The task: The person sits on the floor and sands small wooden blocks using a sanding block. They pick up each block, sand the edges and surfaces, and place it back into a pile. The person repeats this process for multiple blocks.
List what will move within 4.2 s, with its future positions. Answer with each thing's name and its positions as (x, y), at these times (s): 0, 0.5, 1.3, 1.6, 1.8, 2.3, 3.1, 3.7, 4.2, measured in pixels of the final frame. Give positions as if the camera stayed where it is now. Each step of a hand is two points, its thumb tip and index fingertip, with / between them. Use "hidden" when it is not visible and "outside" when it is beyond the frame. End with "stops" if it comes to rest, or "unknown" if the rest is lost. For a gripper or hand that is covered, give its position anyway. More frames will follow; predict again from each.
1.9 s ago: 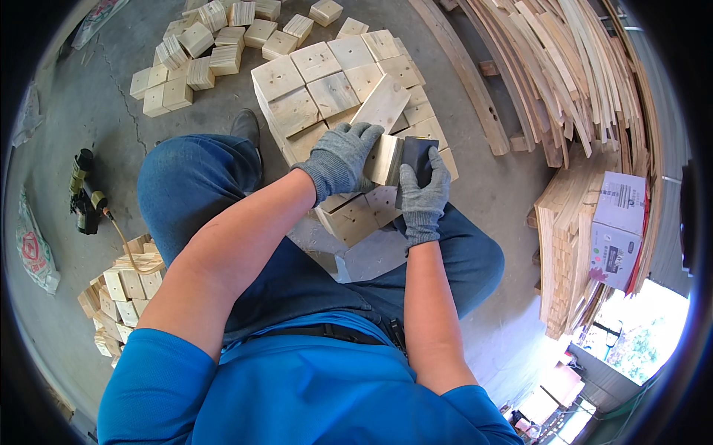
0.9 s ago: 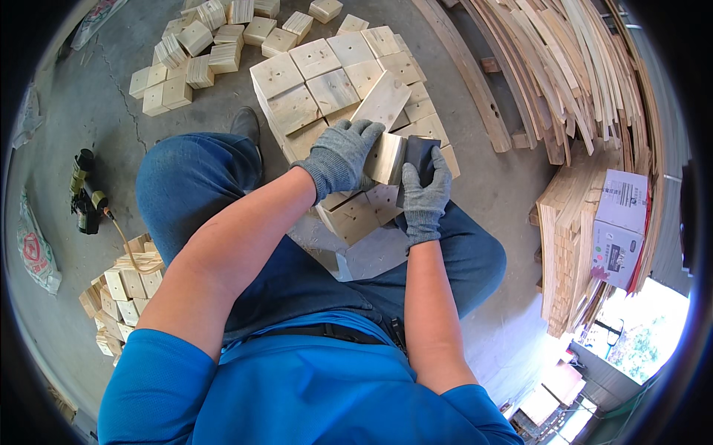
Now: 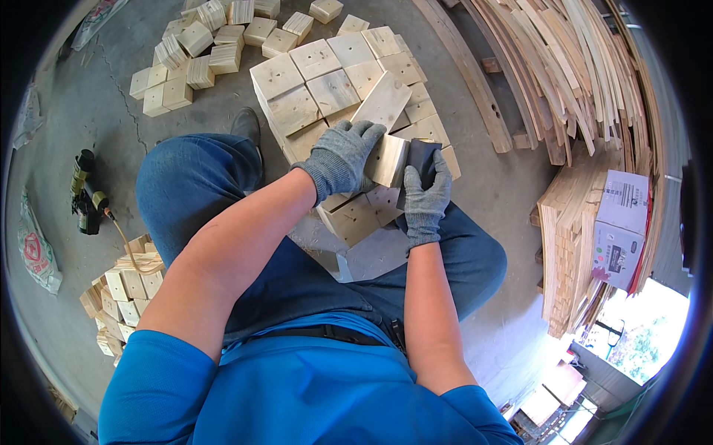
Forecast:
small wooden block: (387, 161) (388, 161) (388, 161) (388, 161) (388, 161) (386, 159) (373, 146) (380, 137) (372, 148)
dark gray sanding block: (421, 168) (421, 169) (421, 169) (421, 169) (421, 169) (420, 167) (402, 139) (385, 161) (391, 124)
left hand: (365, 181)/(379, 127) (363, 179)/(379, 127) (364, 180)/(380, 127) (362, 179)/(379, 126) (364, 179)/(379, 127) (368, 182)/(377, 124) (368, 177)/(365, 115) (372, 177)/(368, 121) (373, 177)/(366, 122)
right hand: (406, 170)/(436, 154) (406, 170)/(436, 156) (407, 171)/(436, 157) (407, 171)/(436, 156) (407, 170)/(436, 155) (405, 169)/(436, 153) (383, 151)/(413, 127) (369, 180)/(395, 145) (374, 138)/(400, 108)

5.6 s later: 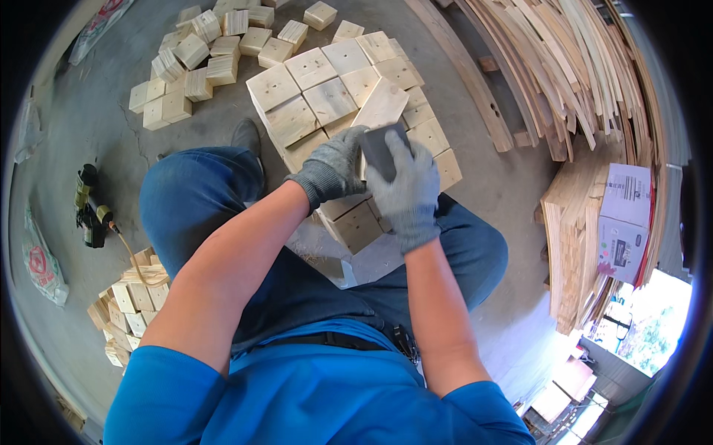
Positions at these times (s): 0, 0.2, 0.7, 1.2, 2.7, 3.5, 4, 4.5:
small wooden block: (368, 161) (382, 156) (384, 153) (368, 162) (328, 134) (379, 154) stops
dark gray sanding block: (385, 151) (398, 106) (390, 192) (405, 119) hidden (395, 181) (455, 130) (476, 150)
left hand: (373, 186)/(364, 129) (377, 184)/(368, 130) (374, 184)/(368, 132) (373, 181)/(369, 135) (329, 158)/(332, 132) (370, 186)/(365, 133) (366, 187)/(359, 127) (365, 184)/(362, 118)
right hand: (371, 170)/(392, 134) (387, 122)/(408, 94) (376, 214)/(398, 178) (392, 120)/(410, 108) (351, 176)/(371, 146) (381, 204)/(405, 169) (447, 138)/(470, 116) (462, 156)/(487, 141)

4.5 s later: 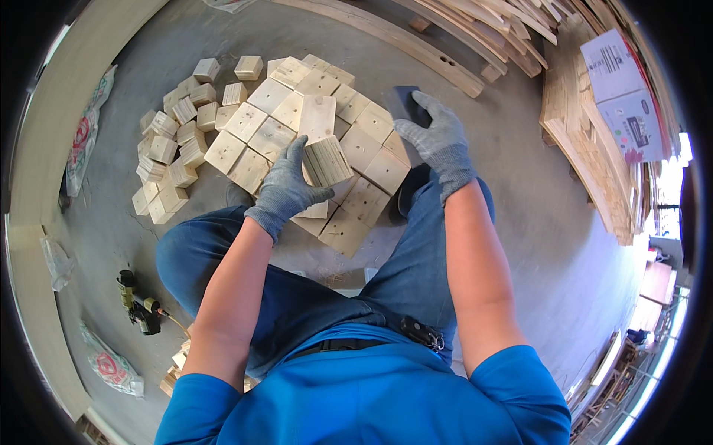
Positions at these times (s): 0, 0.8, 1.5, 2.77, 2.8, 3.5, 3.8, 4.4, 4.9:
small wooden block: (325, 162) (310, 159) (319, 163) (328, 156) (327, 154) (327, 159) (321, 167) (331, 162) (323, 166)
dark gray sanding block: (410, 110) (394, 119) (349, 180) (336, 182) (331, 175) (340, 196) (314, 145) (355, 196) (319, 131)
left hand: (329, 194)/(301, 140) (309, 193)/(300, 155) (321, 203)/(284, 150) (333, 192)/(307, 151) (334, 192)/(308, 151) (332, 191)/(305, 150) stops
right hand: (397, 124)/(418, 96) (386, 133)/(404, 101) (347, 206)/(355, 165) (332, 203)/(331, 164) (328, 197)/(328, 158) (341, 223)/(341, 183) (312, 164)/(311, 129) (351, 219)/(355, 179) (316, 151)/(322, 114)

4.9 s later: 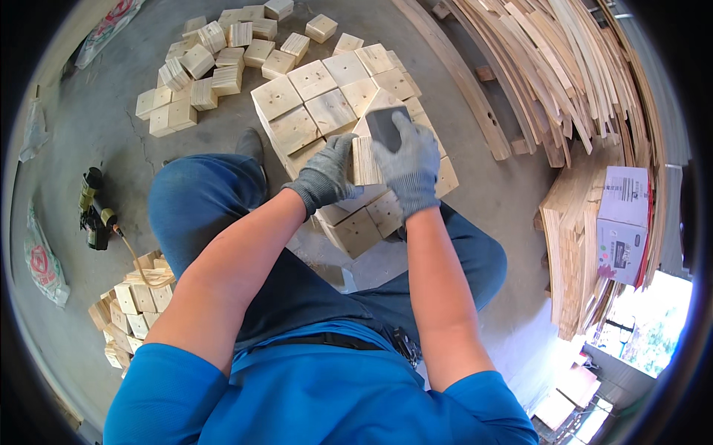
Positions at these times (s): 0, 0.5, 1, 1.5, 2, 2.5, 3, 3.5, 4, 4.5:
small wooden block: (368, 161) (376, 160) (376, 161) (377, 160) (375, 160) (371, 159) (359, 145) (360, 157) stops
dark gray sanding block: (388, 129) (398, 187) (404, 124) (402, 205) (443, 199) (440, 202) (439, 197) (423, 199) (383, 184) (384, 128)
left hand: (359, 187)/(355, 137) (363, 189)/(358, 138) (362, 189)/(359, 138) (362, 188)/(358, 138) (362, 191)/(355, 129) (363, 188)/(357, 130) (346, 177)/(355, 132) (339, 192)/(329, 125) (369, 189)/(363, 140) (366, 187)/(357, 138)
right hand: (376, 146)/(398, 116) (383, 204)/(409, 174) (393, 128)/(415, 109) (406, 199)/(401, 188) (447, 194)/(448, 178) (443, 197)/(445, 181) (443, 192)/(446, 178) (420, 193)/(434, 178) (372, 207)/(392, 173) (370, 146)/(389, 115)

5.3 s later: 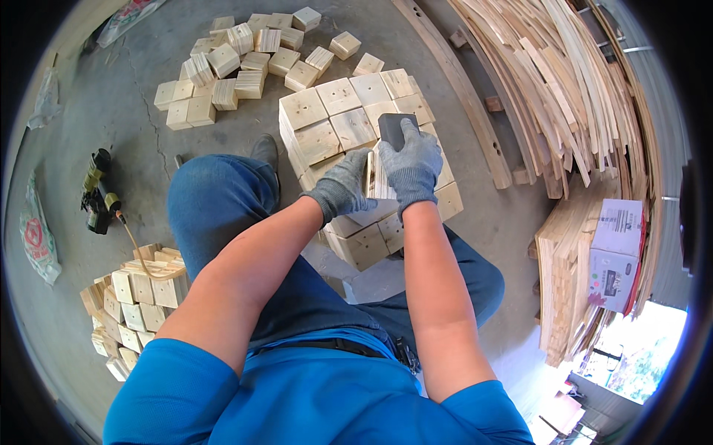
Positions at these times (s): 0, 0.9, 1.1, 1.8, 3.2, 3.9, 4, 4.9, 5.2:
dark gray sanding block: (398, 133) (402, 136) (398, 159) (401, 138) (407, 214) (412, 183) (410, 205) (415, 236) (415, 235)
left hand: (378, 204)/(372, 156) (377, 204)/(374, 154) (374, 203)/(372, 154) (376, 203)/(374, 154) (375, 202)/(375, 157) (375, 202)/(372, 157) (377, 201)/(373, 158) (373, 201)/(367, 140) (370, 192)/(378, 139)
right hand: (384, 146)/(407, 122) (389, 150)/(412, 126) (385, 174)/(407, 147) (388, 149)/(410, 129) (389, 229)/(416, 203) (411, 175)/(412, 165) (412, 197)/(411, 185) (417, 230)/(419, 218) (418, 229)/(421, 218)

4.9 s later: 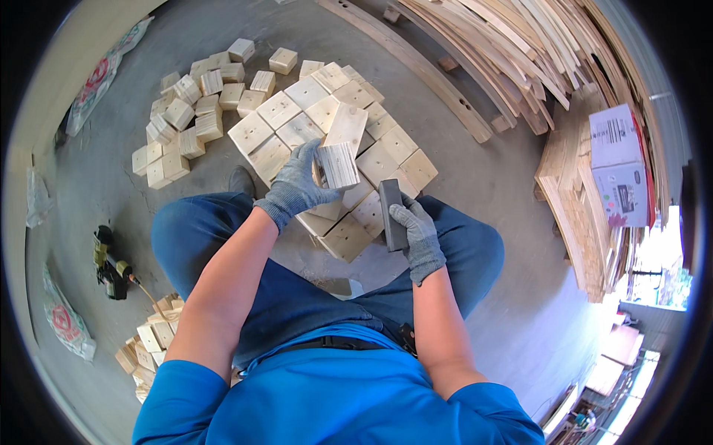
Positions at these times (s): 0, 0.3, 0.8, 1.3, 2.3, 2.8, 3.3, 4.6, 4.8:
dark gray sanding block: (393, 215) (394, 213) (391, 210) (391, 209) (372, 163) (376, 153) (361, 138) (376, 213) (391, 209)
left hand: (337, 194)/(314, 140) (333, 186)/(322, 135) (330, 203)/(331, 173) (330, 202)/(306, 143) (341, 198)/(328, 152) (340, 200)/(327, 151) stops
right hand: (391, 208)/(394, 195) (392, 206)/(397, 195) (387, 202)/(394, 191) (385, 203)/(395, 190) (371, 183)/(376, 149) (370, 171)/(382, 138) (353, 155)/(368, 124) (370, 236)/(385, 200) (379, 228)/(400, 197)

